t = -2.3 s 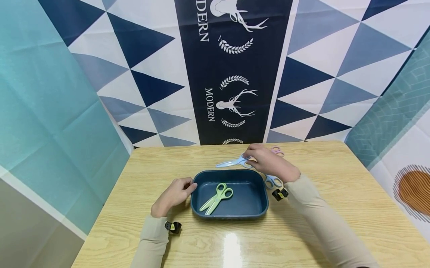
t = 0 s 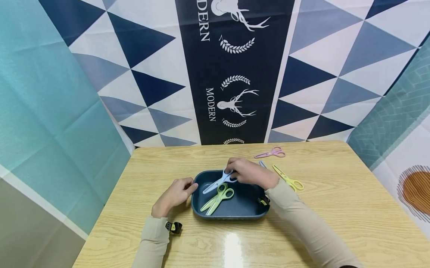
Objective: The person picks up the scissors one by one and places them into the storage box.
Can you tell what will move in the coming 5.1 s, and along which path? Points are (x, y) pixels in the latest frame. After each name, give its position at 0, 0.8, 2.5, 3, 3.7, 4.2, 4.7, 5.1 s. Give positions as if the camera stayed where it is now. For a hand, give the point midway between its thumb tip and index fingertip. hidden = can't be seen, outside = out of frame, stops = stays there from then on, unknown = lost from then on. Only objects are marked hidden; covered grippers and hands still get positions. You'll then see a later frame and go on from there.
light blue scissors: (221, 181) (218, 190) (218, 195) stops
right hand: (235, 175) (232, 183) (230, 191) (230, 191) (231, 188) (232, 182) (234, 173) (240, 169)

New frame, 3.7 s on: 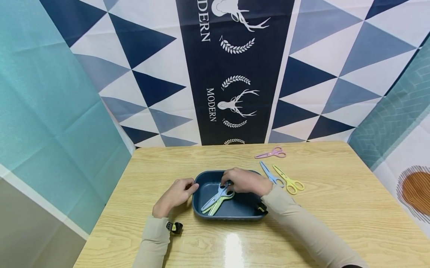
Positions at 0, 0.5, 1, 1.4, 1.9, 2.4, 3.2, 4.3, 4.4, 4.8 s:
right hand: (231, 188) (232, 182) (235, 173) (240, 169) (252, 165) (257, 163) (259, 159) (264, 148) stops

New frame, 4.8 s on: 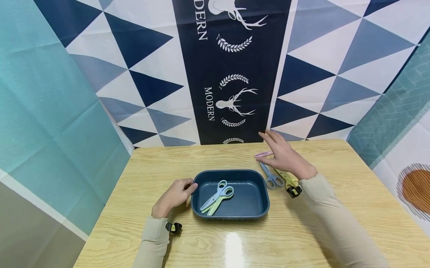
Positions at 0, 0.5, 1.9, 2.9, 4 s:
right hand: (266, 146) (266, 145) (277, 147) (279, 155) (285, 154)

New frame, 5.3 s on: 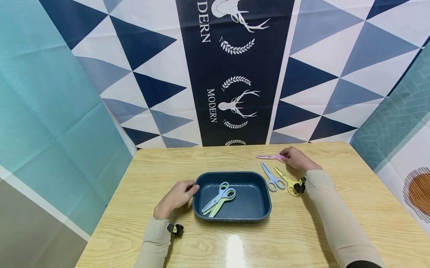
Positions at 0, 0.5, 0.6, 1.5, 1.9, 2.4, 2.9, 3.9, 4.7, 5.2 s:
pink scissors: (274, 157) (273, 159) (273, 159) (272, 160) (271, 159) (271, 160) (271, 158) (267, 154) (260, 154) (257, 155)
right hand: (288, 157) (287, 159) (288, 160) (286, 161) (286, 161) (286, 162) (287, 160) (283, 157) (277, 157) (274, 158)

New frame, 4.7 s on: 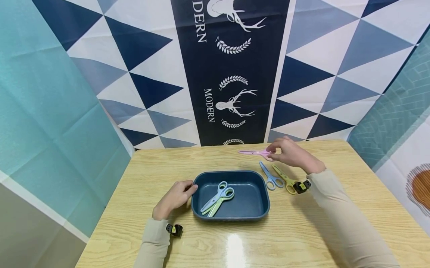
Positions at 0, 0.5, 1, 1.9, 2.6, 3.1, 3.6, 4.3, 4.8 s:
pink scissors: (258, 153) (255, 154) (252, 155) (248, 158) (245, 159) (241, 161) (237, 163) (230, 169) (225, 172)
right hand: (275, 155) (271, 157) (269, 157) (265, 159) (261, 160) (257, 161) (252, 163) (245, 167) (240, 170)

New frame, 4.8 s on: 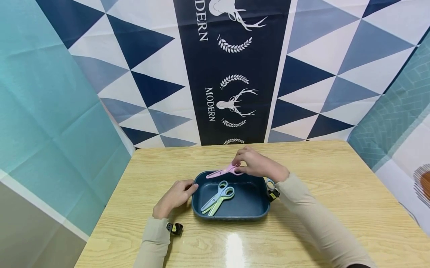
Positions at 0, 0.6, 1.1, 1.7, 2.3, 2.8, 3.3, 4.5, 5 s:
pink scissors: (226, 171) (223, 176) (220, 181) (217, 187) (217, 190) stops
right hand: (240, 169) (236, 173) (233, 177) (230, 185) (230, 187) (230, 187) (232, 183) (251, 171) (262, 167)

